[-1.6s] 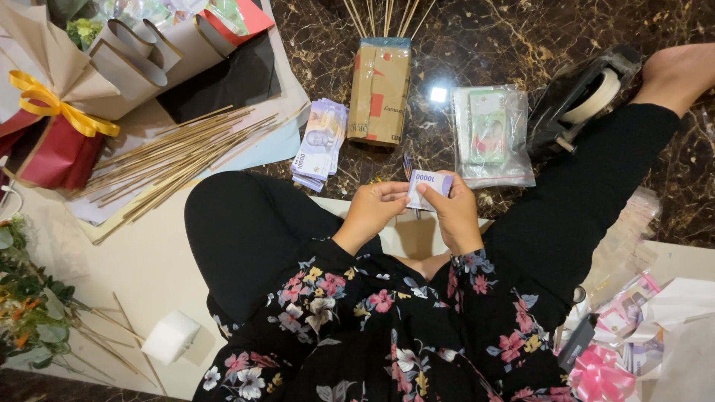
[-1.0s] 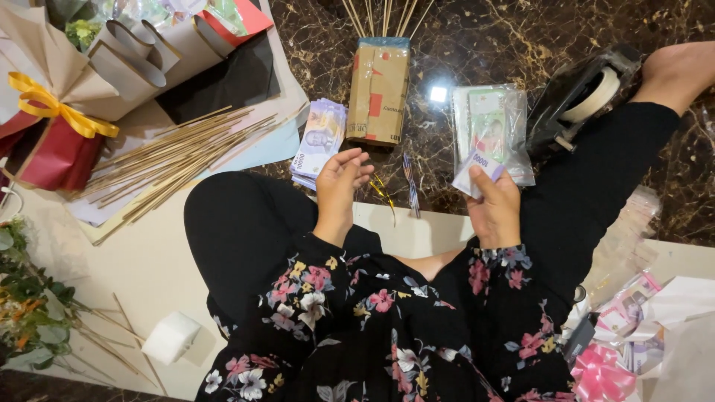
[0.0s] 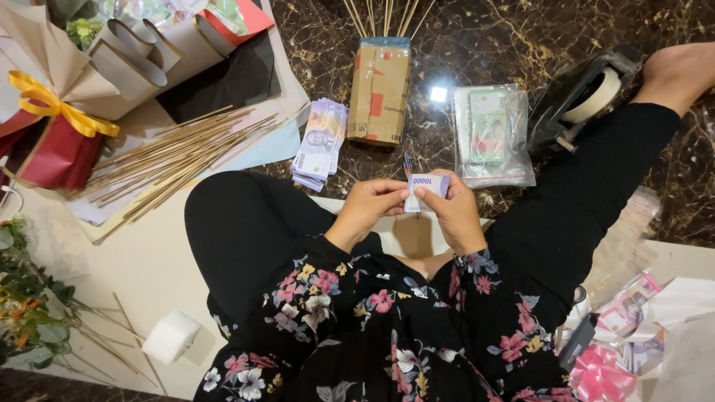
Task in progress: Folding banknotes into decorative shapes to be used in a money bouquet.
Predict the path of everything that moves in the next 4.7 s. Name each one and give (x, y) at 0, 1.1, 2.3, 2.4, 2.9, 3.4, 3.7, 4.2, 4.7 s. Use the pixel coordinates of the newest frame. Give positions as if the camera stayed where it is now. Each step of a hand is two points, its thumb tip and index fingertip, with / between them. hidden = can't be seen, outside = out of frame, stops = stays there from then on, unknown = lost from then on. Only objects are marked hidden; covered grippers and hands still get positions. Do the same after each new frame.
folded purple 10000 banknote: (427, 190) (413, 185) (400, 212) (399, 214) (399, 212) (400, 198) (423, 182) (408, 195) (401, 181)
left hand: (407, 194)/(407, 185) (391, 187)/(391, 179) (403, 201)/(402, 197) (399, 195)/(401, 197) (401, 197)/(401, 196) (398, 183)/(398, 182) (390, 180)/(394, 174) (400, 190)/(398, 182) (391, 180)/(390, 172)
right hand: (418, 191)/(431, 175) (428, 184)/(443, 174) (408, 207)/(422, 202) (407, 209)/(422, 203) (405, 206)/(421, 200) (423, 190)/(442, 184) (446, 176)/(466, 173) (422, 187)/(431, 167) (408, 210)/(416, 175)

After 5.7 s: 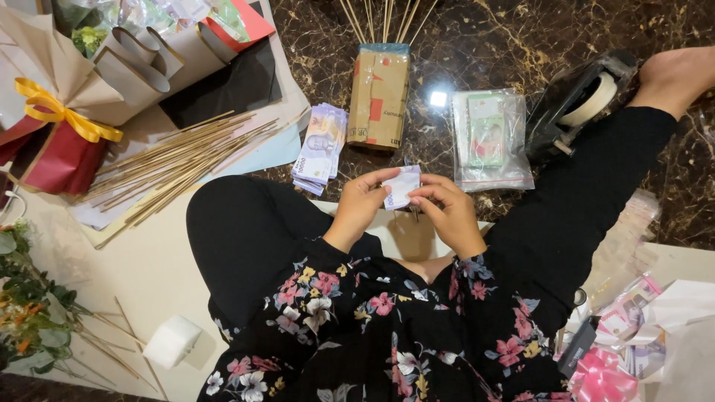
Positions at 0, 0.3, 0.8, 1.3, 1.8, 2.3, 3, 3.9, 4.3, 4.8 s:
folded purple 10000 banknote: (401, 188) (407, 202) stops
left hand: (389, 190)/(396, 169) (397, 187)/(404, 182) (406, 194)/(404, 184) (405, 194)/(405, 181) (402, 194)/(403, 188) (401, 193)/(400, 189) (396, 195)/(395, 190) (405, 194)/(401, 186) stops
right hand: (413, 202)/(412, 195) (424, 187)/(425, 187) (416, 190)/(421, 189) (415, 190)/(427, 182) (418, 189)/(428, 181) (423, 189)/(428, 178) (416, 206)/(417, 201) (418, 185)/(417, 185) stops

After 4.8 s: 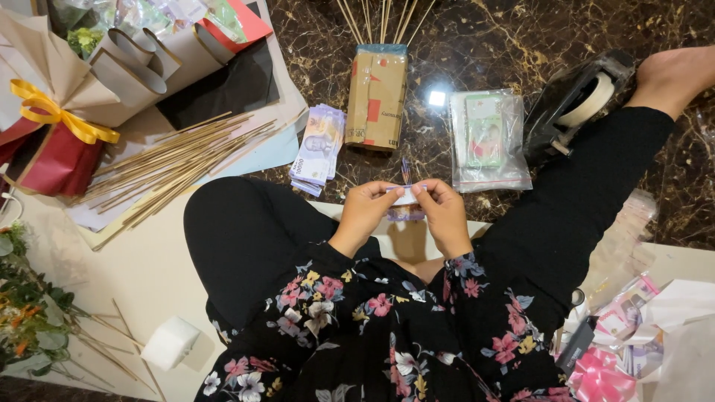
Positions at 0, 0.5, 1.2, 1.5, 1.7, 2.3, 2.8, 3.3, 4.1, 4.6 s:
folded purple 10000 banknote: (406, 202) (406, 201) (407, 171) (408, 175) (408, 177) (407, 177) (408, 175) (409, 173) (411, 176) (410, 184)
left hand: (401, 191)/(399, 189) (411, 198)/(407, 188) (404, 170)/(405, 161) (407, 172)/(406, 163) (406, 174)/(404, 164) (408, 179)/(404, 164) (409, 177)/(404, 164) (406, 176)/(390, 156) (399, 172)/(392, 154) (400, 184)/(399, 171)
right hand: (414, 187)/(412, 187) (416, 185)/(414, 186) (407, 170)/(411, 163) (409, 173)/(412, 170) (409, 174)/(412, 172) (410, 174)/(413, 170) (409, 174)/(413, 167) (411, 175)/(418, 164) (419, 175)/(431, 157) (421, 178)/(425, 159)

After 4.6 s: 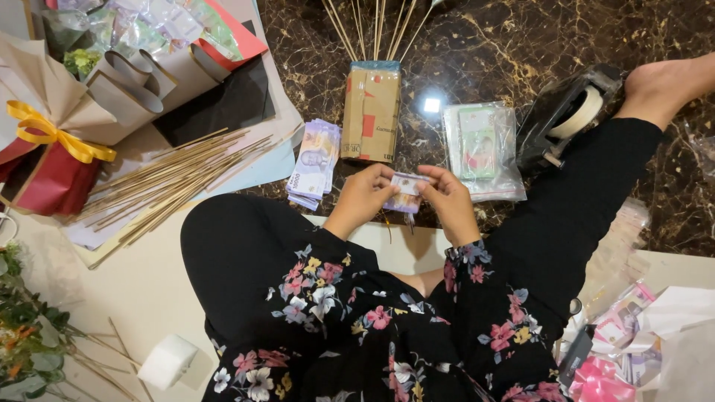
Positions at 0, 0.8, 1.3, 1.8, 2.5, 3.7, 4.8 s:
folded purple 10000 banknote: (406, 192) (408, 167) (407, 182) (404, 176) (405, 176) (416, 190) (419, 188)
left hand: (395, 192)/(394, 180) (393, 177)/(394, 175) (396, 182)/(400, 179) (401, 184)/(404, 175) (393, 179)/(397, 173) (407, 189)/(408, 181) (411, 202)/(411, 186)
right hand: (416, 186)/(420, 167) (399, 192)/(404, 176) (423, 182)/(421, 170) (411, 181)/(406, 166) (415, 181)/(416, 157) (416, 178)/(414, 177) (420, 176)/(420, 184)

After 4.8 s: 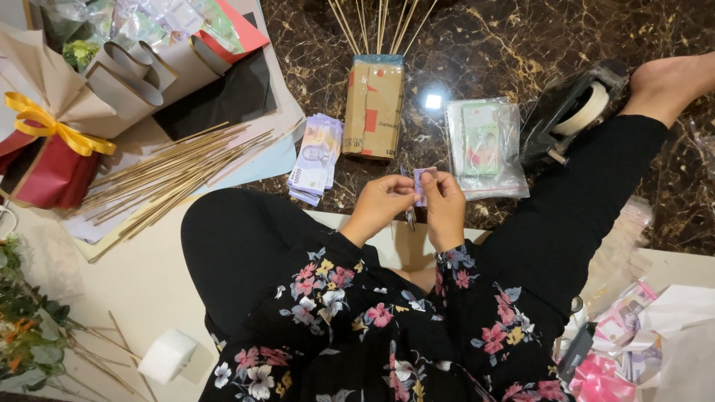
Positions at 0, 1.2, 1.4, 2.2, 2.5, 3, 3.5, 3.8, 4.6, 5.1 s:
folded purple 10000 banknote: (422, 185) (411, 183) (411, 185) (406, 179) (417, 174) (407, 177) (412, 185) (409, 184) (415, 181) (416, 181)
left hand: (415, 199)/(414, 184) (400, 183)/(402, 175) (400, 184)/(401, 176) (415, 193)/(405, 175) (415, 197)/(406, 178) (410, 188)/(407, 178) (414, 199)/(411, 189) (407, 199)/(404, 188) (406, 189)/(405, 177) (412, 192)/(409, 181)
right hand: (423, 173)/(423, 182) (416, 182)/(416, 182) (416, 186)/(417, 186) (412, 182)/(413, 184) (424, 179)/(425, 182) (416, 179)/(416, 184) (447, 166)/(448, 168) (418, 187)/(419, 169) (421, 183)/(423, 174) (419, 184)/(426, 179)

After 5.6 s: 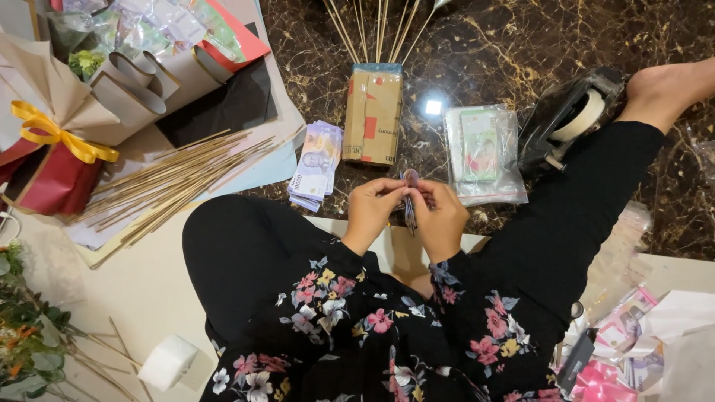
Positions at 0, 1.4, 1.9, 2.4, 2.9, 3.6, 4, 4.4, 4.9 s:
left hand: (406, 193)/(403, 182) (409, 193)/(409, 188) (407, 194)/(405, 184) (408, 195)/(405, 185) (405, 191)/(402, 180) (407, 191)/(404, 183) (408, 186)/(406, 178) (402, 180)/(401, 176) (399, 176)/(400, 175)

